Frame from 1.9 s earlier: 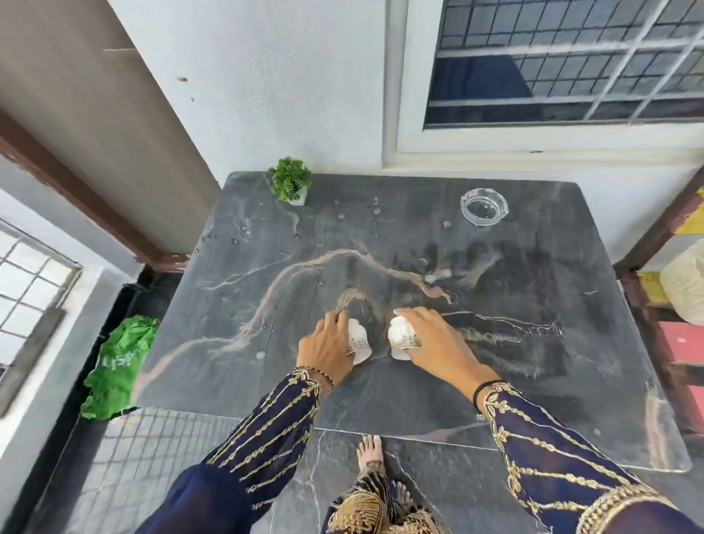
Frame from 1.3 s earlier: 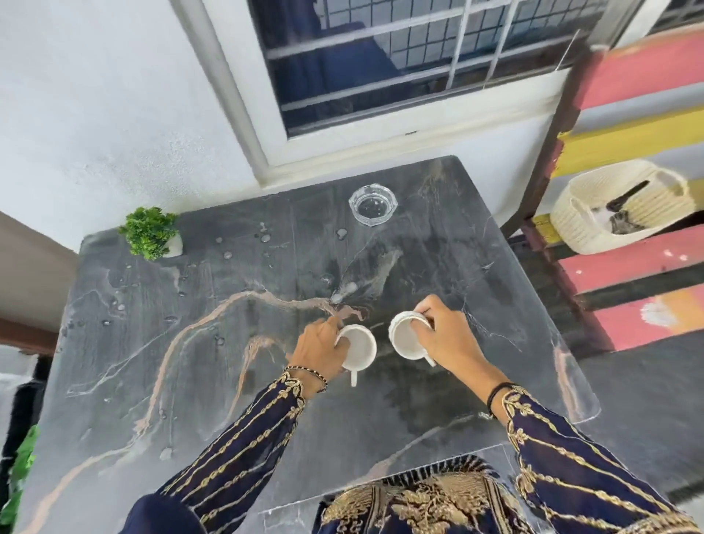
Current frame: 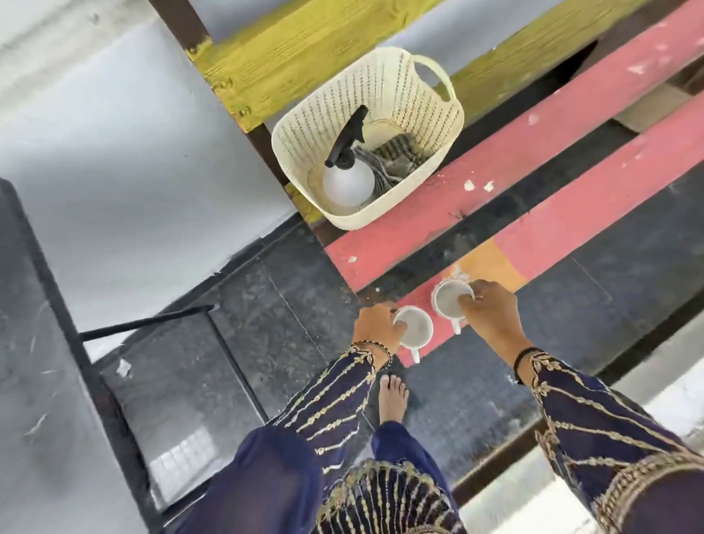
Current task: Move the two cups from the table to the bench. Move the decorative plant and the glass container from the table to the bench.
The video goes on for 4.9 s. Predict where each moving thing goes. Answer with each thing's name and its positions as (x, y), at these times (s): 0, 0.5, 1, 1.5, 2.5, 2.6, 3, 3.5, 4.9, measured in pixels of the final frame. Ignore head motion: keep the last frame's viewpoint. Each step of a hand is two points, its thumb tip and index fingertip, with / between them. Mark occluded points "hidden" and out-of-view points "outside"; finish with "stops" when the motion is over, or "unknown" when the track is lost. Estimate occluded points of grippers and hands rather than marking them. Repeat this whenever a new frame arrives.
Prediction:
small green plant in white pot: outside outside outside outside outside outside outside outside (429, 229)
clear glass container: outside outside outside outside outside outside outside outside (482, 242)
left hand: (401, 323)/(393, 311) (402, 321)/(385, 309) (300, 316)/(288, 297) outside outside outside outside outside (428, 238)/(431, 218)
right hand: (466, 299)/(462, 297) (462, 295)/(469, 283) (334, 300)/(343, 284) outside outside outside outside outside (508, 261)/(517, 249)

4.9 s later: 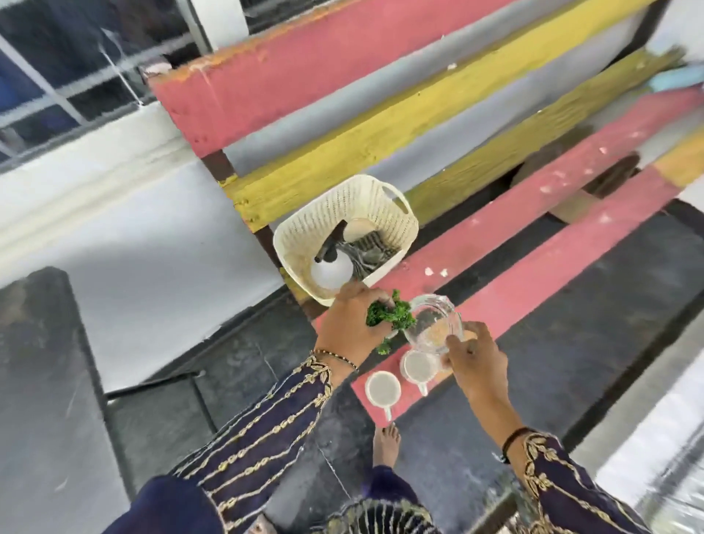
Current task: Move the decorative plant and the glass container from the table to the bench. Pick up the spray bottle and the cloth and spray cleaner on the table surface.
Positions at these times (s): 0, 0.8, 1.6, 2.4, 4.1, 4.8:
small green plant in white pot: (389, 316) (433, 287) (459, 248) (446, 246) stops
clear glass container: (432, 323) (495, 305) (497, 289) (484, 290) hidden hidden
white spray bottle with black trigger: (331, 262) (331, 262) (331, 262) hidden (381, 223) (273, 261)
striped cloth: (371, 252) (371, 252) (371, 252) (371, 252) (357, 262) (197, 281)
left hand: (388, 323)/(390, 308) (428, 292)/(432, 281) (456, 253)/(462, 241) (369, 238)/(368, 216) (343, 246)/(343, 259) (201, 266)/(197, 262)
right hand: (452, 338)/(459, 328) (503, 322)/(512, 318) (488, 290)/(487, 286) (410, 259)/(411, 252) (360, 196)/(364, 192) (203, 227)/(222, 231)

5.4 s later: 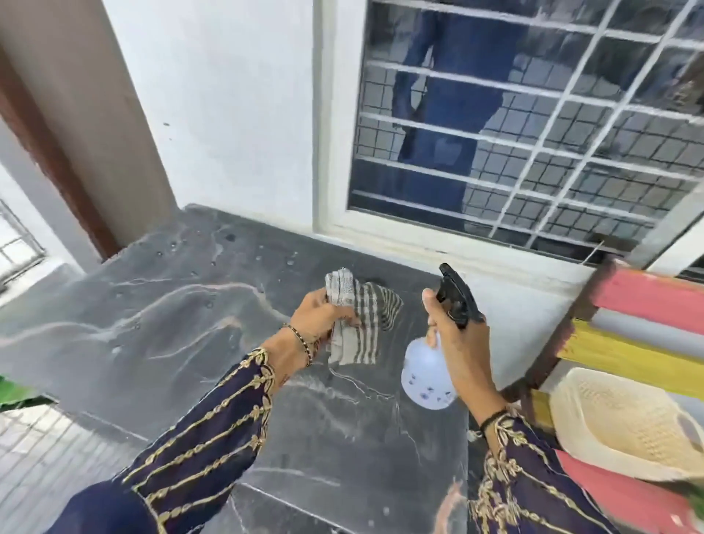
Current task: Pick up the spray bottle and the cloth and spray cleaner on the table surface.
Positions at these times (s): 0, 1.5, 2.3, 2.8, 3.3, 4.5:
white spray bottle with black trigger: (438, 352) (209, 279) (189, 356) (257, 326) (290, 285) (312, 399)
striped cloth: (359, 315) (67, 294) outside (117, 281) (175, 268) (128, 303)
left hand: (355, 324)/(359, 310) (38, 271)/(38, 273) outside (97, 262)/(94, 259) (161, 246)/(164, 242) (107, 286)/(100, 282)
right hand: (426, 294)/(430, 319) (160, 220)/(181, 254) (124, 290)/(150, 322) (218, 251)/(236, 287) (267, 214)/(278, 249) (284, 297)/(312, 340)

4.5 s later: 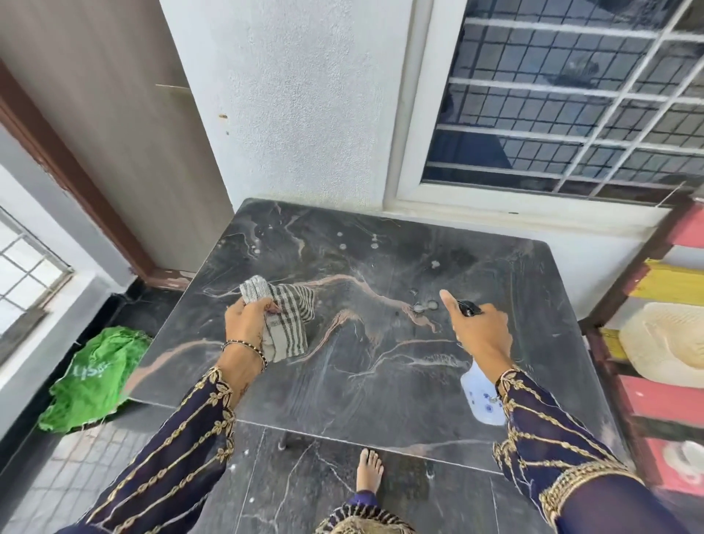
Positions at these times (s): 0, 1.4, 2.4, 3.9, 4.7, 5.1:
white spray bottle with black trigger: (481, 377) (621, 506) (580, 293) (683, 336) (679, 341) (679, 341)
striped cloth: (280, 317) (419, 340) (493, 272) (621, 316) (646, 310) (634, 278)
left hand: (272, 305)/(273, 303) (411, 327)/(414, 327) (486, 269)/(486, 262) (618, 308)/(616, 308) (654, 305)/(646, 298) (639, 280)/(642, 278)
right hand: (442, 288)/(460, 322) (580, 382)/(591, 428) (562, 225)/(560, 260) (662, 321)/(703, 332) (674, 322)/(687, 322) (647, 254)/(629, 262)

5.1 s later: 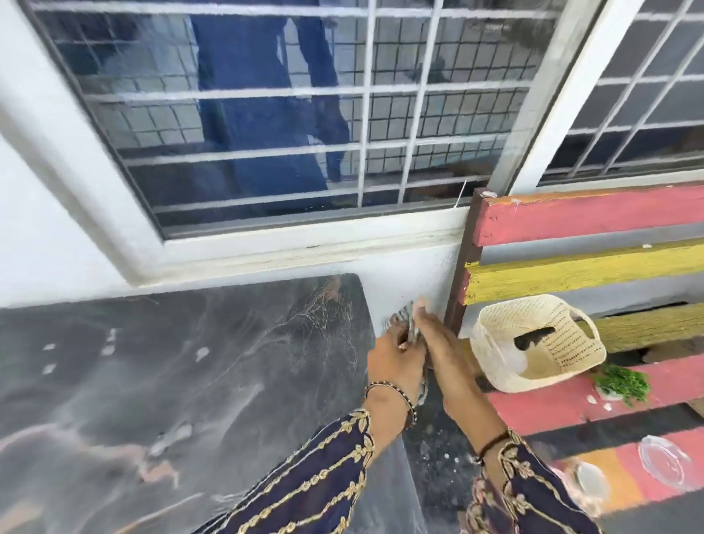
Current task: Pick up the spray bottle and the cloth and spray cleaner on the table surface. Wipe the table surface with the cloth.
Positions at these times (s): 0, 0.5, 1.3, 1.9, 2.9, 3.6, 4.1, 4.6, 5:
striped cloth: (409, 336) (35, 503) outside outside outside outside outside outside outside
left hand: (417, 337)/(423, 330) outside outside outside outside outside outside outside outside
right hand: (413, 304)/(401, 314) (48, 450)/(75, 448) outside outside outside outside outside outside outside

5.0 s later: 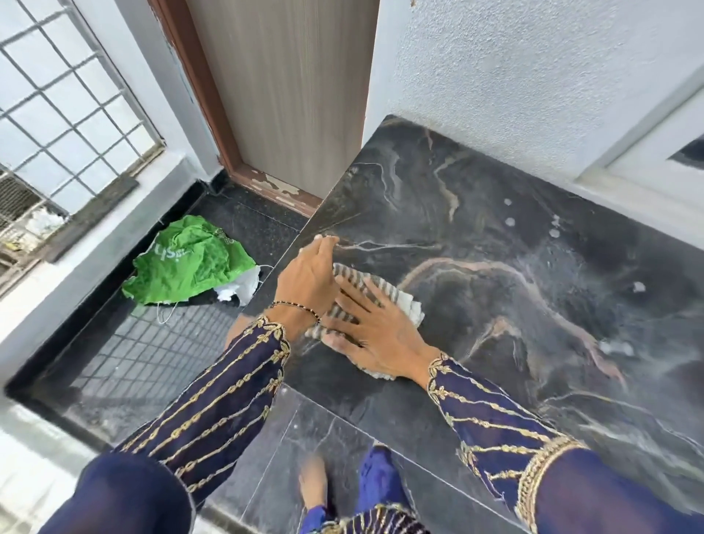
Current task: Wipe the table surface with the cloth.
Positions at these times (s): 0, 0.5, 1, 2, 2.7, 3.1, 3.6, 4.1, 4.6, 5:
striped cloth: (368, 319) (396, 373) (467, 223) (532, 192) (486, 310) (455, 419) (501, 436) (545, 309) (554, 224) (562, 215)
left hand: (320, 270)/(335, 241) (359, 280)/(368, 262) (456, 242)/(432, 191) (451, 245)/(419, 180) (434, 299)/(432, 288) (420, 361)/(411, 370) (475, 392)/(475, 377) (519, 308)/(507, 276) (537, 278)/(507, 198) (527, 279)/(493, 225)
right hand: (331, 337)/(319, 312) (369, 397)/(345, 369) (436, 227)/(423, 206) (508, 188)/(504, 162) (451, 313)/(440, 282) (420, 436)/(405, 400) (462, 449)/(444, 415) (514, 308)/(497, 281) (529, 214)/(520, 193) (538, 200)/(535, 180)

